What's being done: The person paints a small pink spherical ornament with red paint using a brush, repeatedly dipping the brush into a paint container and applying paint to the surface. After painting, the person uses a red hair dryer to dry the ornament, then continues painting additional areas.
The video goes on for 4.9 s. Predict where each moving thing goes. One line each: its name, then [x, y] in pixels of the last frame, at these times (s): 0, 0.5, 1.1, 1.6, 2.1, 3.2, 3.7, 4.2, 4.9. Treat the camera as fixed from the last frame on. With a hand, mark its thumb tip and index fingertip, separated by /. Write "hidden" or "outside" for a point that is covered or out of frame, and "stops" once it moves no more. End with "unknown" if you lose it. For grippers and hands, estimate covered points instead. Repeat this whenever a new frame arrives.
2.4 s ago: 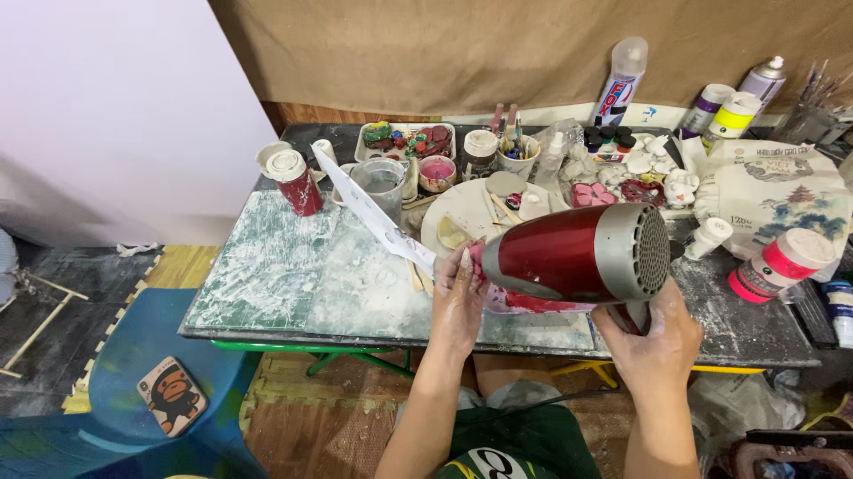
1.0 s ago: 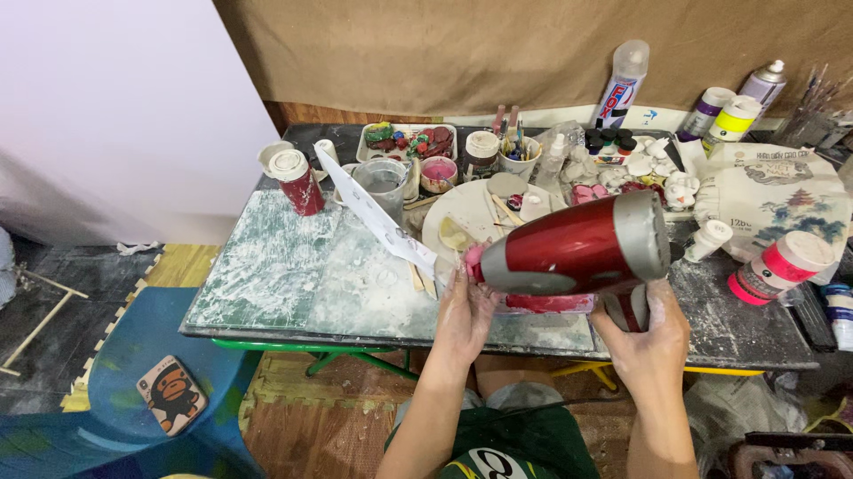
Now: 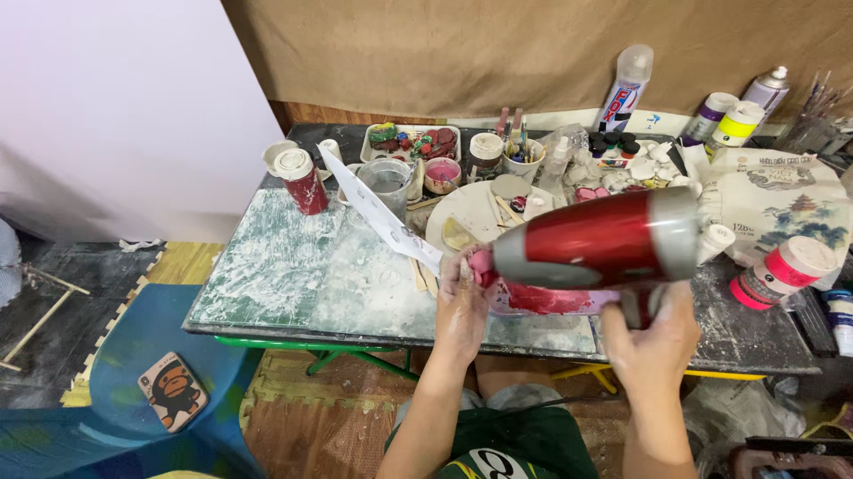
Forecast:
red and silver hair dryer: [597, 241] [653, 240] [616, 245] [604, 249] [590, 261] [631, 251] [630, 253] [594, 247] [629, 225]
left hand: [468, 268]/[473, 246] [461, 259]/[479, 240] [476, 259]/[482, 239] [474, 261]/[481, 242] [472, 262]/[469, 242] [460, 255]/[479, 231] [481, 255]/[475, 232] [481, 258]/[471, 236] [455, 253]/[467, 234]
right hand: [614, 301]/[651, 269] [634, 319]/[624, 289] [609, 309]/[648, 292] [601, 313]/[647, 291] [596, 312]/[636, 297] [620, 322]/[603, 315] [603, 322]/[622, 309] [590, 312]/[625, 293] [606, 294]/[642, 284]

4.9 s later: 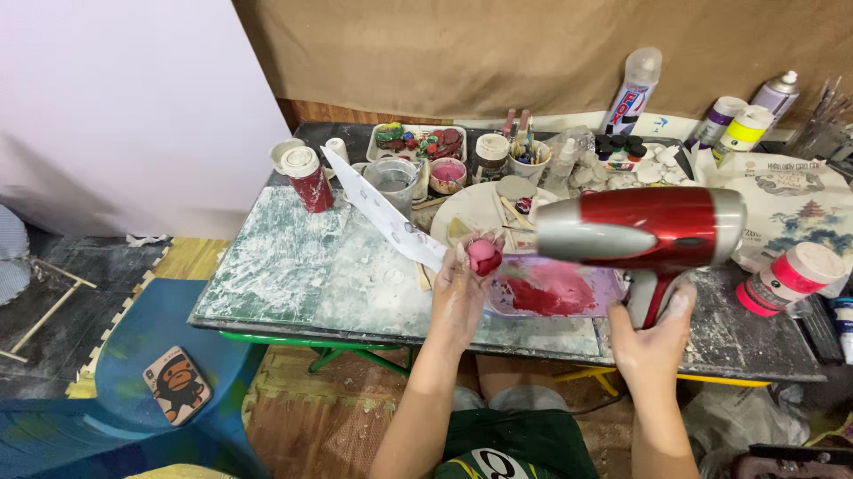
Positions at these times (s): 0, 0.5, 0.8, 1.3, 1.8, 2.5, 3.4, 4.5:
red and silver hair dryer: [642, 228] [499, 196] [397, 176] [312, 214] [315, 233] stops
small pink and red round ornament: [484, 255] [405, 263] [356, 269] [313, 276] [329, 266] [470, 273] [523, 284] [530, 289]
left hand: [464, 253]/[476, 234] [378, 265]/[401, 242] [339, 279]/[343, 249] [290, 285]/[295, 258] [310, 269]/[313, 248] [461, 267]/[468, 238] [517, 273]/[522, 244] [507, 280]/[525, 286]
right hand: [616, 298]/[653, 288] [505, 264]/[514, 247] [419, 232]/[422, 233] [340, 257]/[351, 241] [340, 263]/[340, 253] [462, 303]/[469, 236] [516, 305]/[531, 267] [522, 308]/[543, 270]

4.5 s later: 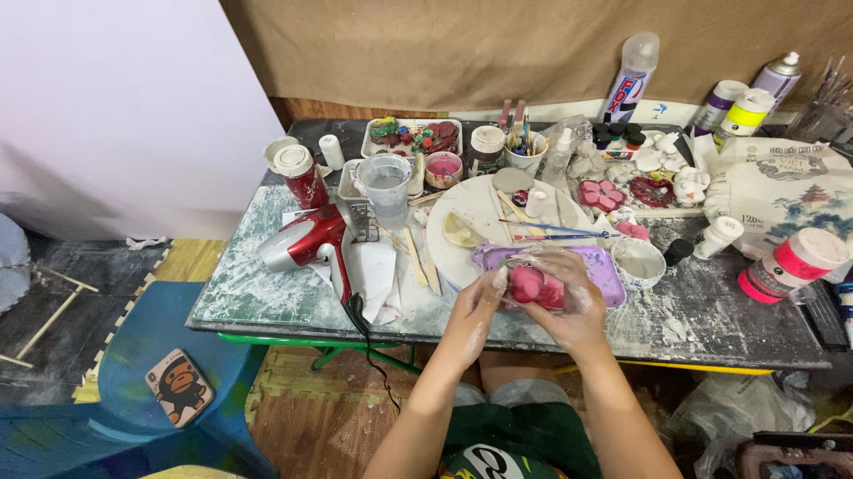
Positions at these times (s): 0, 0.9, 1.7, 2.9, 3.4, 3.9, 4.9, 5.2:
small pink and red round ornament: [525, 283] [510, 288] [461, 263] [465, 255] [468, 262] [474, 262] [489, 268] [503, 279]
long blue paintbrush: [562, 237] [562, 237] [562, 237] [599, 203] [652, 262] [637, 300] [652, 312] [616, 337]
left hand: [501, 275]/[521, 281] [484, 281]/[517, 279] [438, 258]/[473, 255] [444, 248]/[476, 238] [451, 256]/[479, 253] [453, 258]/[484, 251] [467, 267]/[500, 256] [481, 272]/[516, 262]
right hand: [518, 303]/[537, 264] [508, 312]/[519, 270] [623, 238]/[623, 222] [637, 228]/[636, 215] [676, 289]/[670, 275] [644, 306]/[637, 302] [687, 324]/[681, 331] [653, 351]/[652, 349]

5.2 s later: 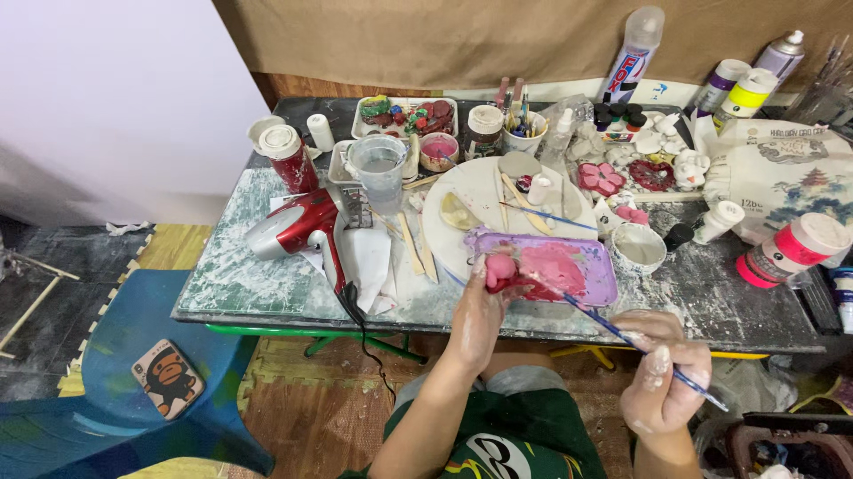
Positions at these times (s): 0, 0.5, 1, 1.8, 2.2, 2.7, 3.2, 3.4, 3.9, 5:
small pink and red round ornament: [500, 270] [502, 276] [504, 278] [506, 280] [496, 273] [460, 256] [462, 253] [463, 253] stops
long blue paintbrush: [624, 338] [610, 337] [635, 322] [634, 329] [698, 307] [643, 304] [641, 303] [642, 306] [649, 306] [623, 300]
left hand: [477, 263]/[513, 253] [481, 267]/[517, 259] [480, 266]/[515, 282] [481, 268]/[524, 263] [472, 259]/[516, 250] [437, 250]/[466, 241] [441, 247]/[467, 238] [442, 247]/[467, 235] [443, 245]/[468, 235] [447, 245]/[475, 235]
right hand: [656, 348]/[656, 345] [623, 344]/[626, 346] [669, 320]/[671, 325] [654, 325]/[662, 329] [732, 316]/[721, 312] [636, 302]/[642, 301] [634, 300]/[635, 294] [639, 301]/[638, 294] [643, 300]/[642, 293] [617, 298]/[615, 290]

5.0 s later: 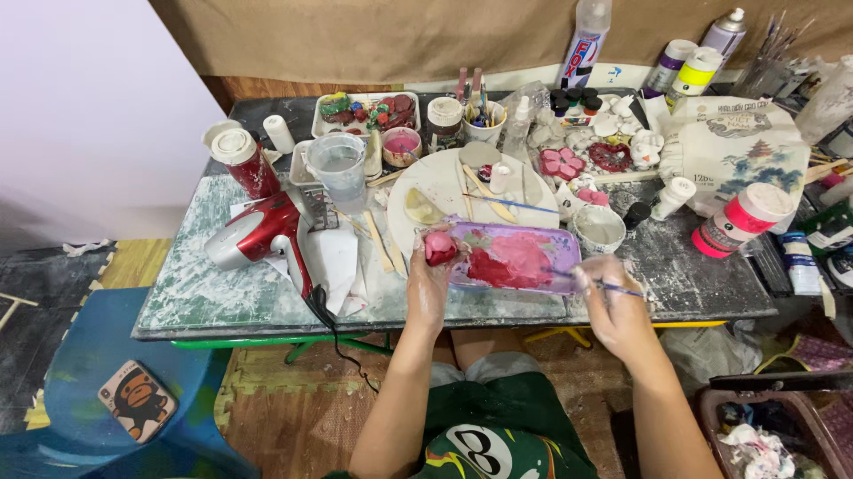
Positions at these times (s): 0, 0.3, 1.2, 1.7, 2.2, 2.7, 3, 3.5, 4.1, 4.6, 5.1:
small pink and red round ornament: [440, 247] [441, 247] [442, 249] [443, 249] [444, 251] [444, 251] [442, 251] [443, 252] [447, 256] [444, 261] [475, 285]
long blue paintbrush: [589, 282] [581, 279] [584, 275] [571, 264] [580, 263] [576, 261] [599, 253] [589, 265] [604, 257] [629, 264] [618, 309]
left hand: [417, 241]/[444, 229] [417, 240]/[445, 229] [418, 241]/[442, 229] [420, 241]/[446, 230] [420, 241]/[447, 230] [421, 242]/[453, 233] [419, 244]/[446, 234] [420, 244]/[446, 233] [426, 249]/[452, 240] [422, 253]/[454, 247] [451, 268]/[495, 270]
right hand: [585, 281]/[582, 273] [588, 276]/[588, 274] [579, 273]/[579, 273] [568, 262]/[572, 264] [574, 259]/[579, 265] [574, 257]/[576, 264] [599, 246]/[599, 260] [589, 262]/[588, 261] [602, 251]/[603, 258] [627, 253]/[623, 256] [621, 306]/[635, 309]

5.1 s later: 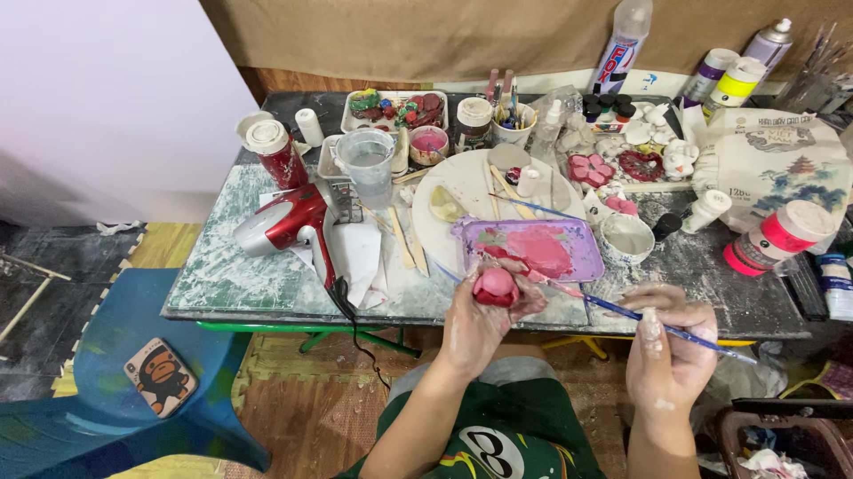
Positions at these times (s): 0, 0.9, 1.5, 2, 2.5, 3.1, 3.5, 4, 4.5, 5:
long blue paintbrush: [642, 319] [642, 309] [635, 308] [646, 307] [638, 313] [643, 313] [661, 307] [642, 341] [644, 340] [665, 345]
left hand: [473, 268]/[517, 272] [486, 276]/[525, 277] [484, 277]/[529, 280] [484, 277]/[528, 277] [485, 278]/[529, 281] [483, 278]/[526, 278] [479, 279]/[524, 281] [468, 277]/[501, 269] [468, 279]/[506, 273] [477, 279]/[535, 281]
right hand: [646, 317]/[661, 321] [628, 304]/[646, 302] [628, 298]/[646, 303] [639, 290]/[658, 295] [624, 298]/[643, 307] [626, 299]/[649, 302] [653, 290]/[674, 291] [628, 327]/[644, 321] [629, 318]/[628, 334] [664, 321]/[683, 332]

